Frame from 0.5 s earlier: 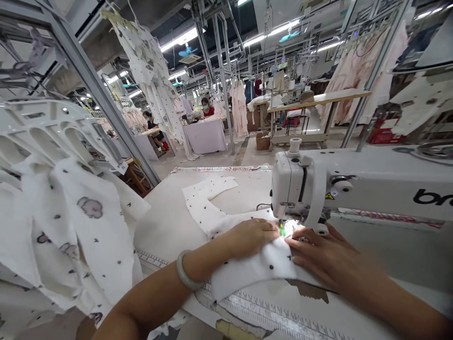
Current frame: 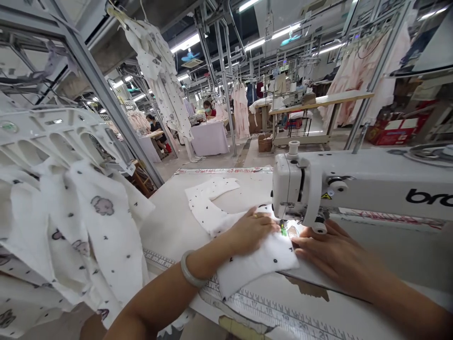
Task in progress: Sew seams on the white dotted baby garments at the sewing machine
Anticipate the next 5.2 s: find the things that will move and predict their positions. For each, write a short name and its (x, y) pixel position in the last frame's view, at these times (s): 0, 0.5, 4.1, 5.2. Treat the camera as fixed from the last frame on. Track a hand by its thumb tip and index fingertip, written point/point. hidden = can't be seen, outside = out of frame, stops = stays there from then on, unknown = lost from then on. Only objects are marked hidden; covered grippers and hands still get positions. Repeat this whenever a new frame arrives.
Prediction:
small white dotted fabric panel: (241, 253) (251, 277) (271, 300) hidden
large white dotted garment with elephant print: (112, 231) (112, 231) (163, 254) (187, 243)
left hand: (267, 233)/(280, 231) (225, 291)/(210, 300) (246, 332)/(249, 317) (278, 233)/(276, 230)
right hand: (299, 248)/(296, 250) (278, 309)/(262, 275) (290, 265)/(281, 255) (303, 294)/(280, 257)

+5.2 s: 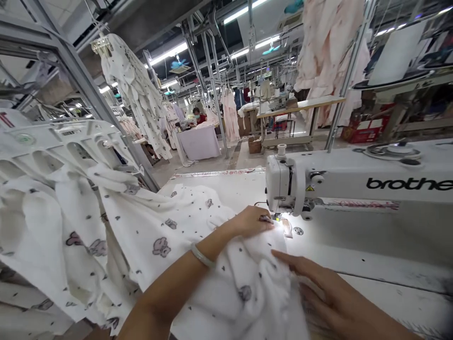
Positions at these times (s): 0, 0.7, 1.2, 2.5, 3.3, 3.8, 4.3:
large white dotted garment with elephant print: (195, 241) (192, 231) (189, 234) (200, 235) (200, 238) stops
left hand: (273, 226)/(271, 223) (276, 237)/(272, 236) (276, 234)/(275, 232) (270, 220)/(270, 224) (288, 286)/(282, 257) (280, 260)/(282, 260) (285, 277)/(289, 264)
right hand: (298, 274)/(277, 245) (299, 256)/(280, 256) (290, 254)/(277, 247) (290, 238)/(281, 234) (300, 296)/(293, 291) (308, 282)/(290, 285) (304, 284)/(298, 296)

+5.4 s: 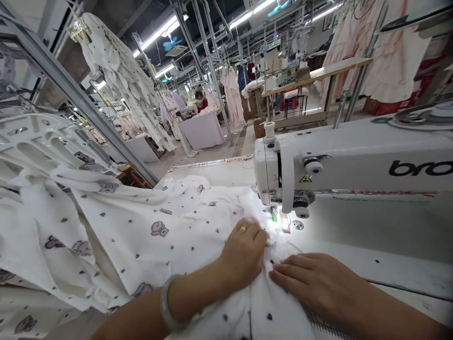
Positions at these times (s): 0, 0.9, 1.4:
left hand: (258, 246)/(269, 238) (263, 226)/(267, 232) (271, 245)/(276, 243)
right hand: (289, 280)/(271, 283) (281, 243)/(271, 234) (288, 261)/(281, 268)

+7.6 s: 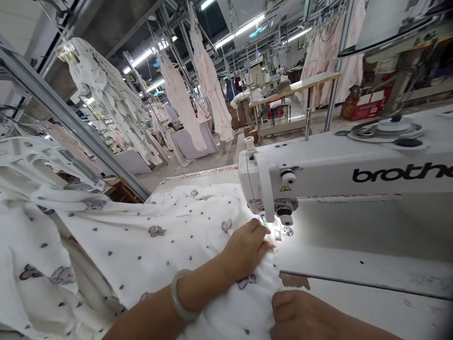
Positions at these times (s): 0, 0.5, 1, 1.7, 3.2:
large white dotted garment with elephant print: (177, 246) (177, 247) (180, 244) (179, 246) (181, 233)
left hand: (272, 241)/(271, 238) (268, 247)/(269, 242) (265, 250)/(270, 239) (261, 259)/(270, 247) (271, 278)/(269, 251)

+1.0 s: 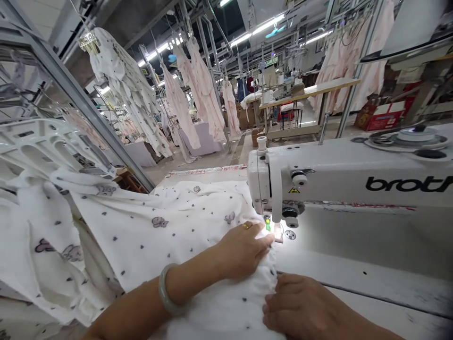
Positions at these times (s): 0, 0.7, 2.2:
large white dotted garment with elephant print: (183, 236) (182, 237) (184, 225)
left hand: (266, 250)/(272, 240) (261, 259)/(271, 248) (271, 278)/(270, 252)

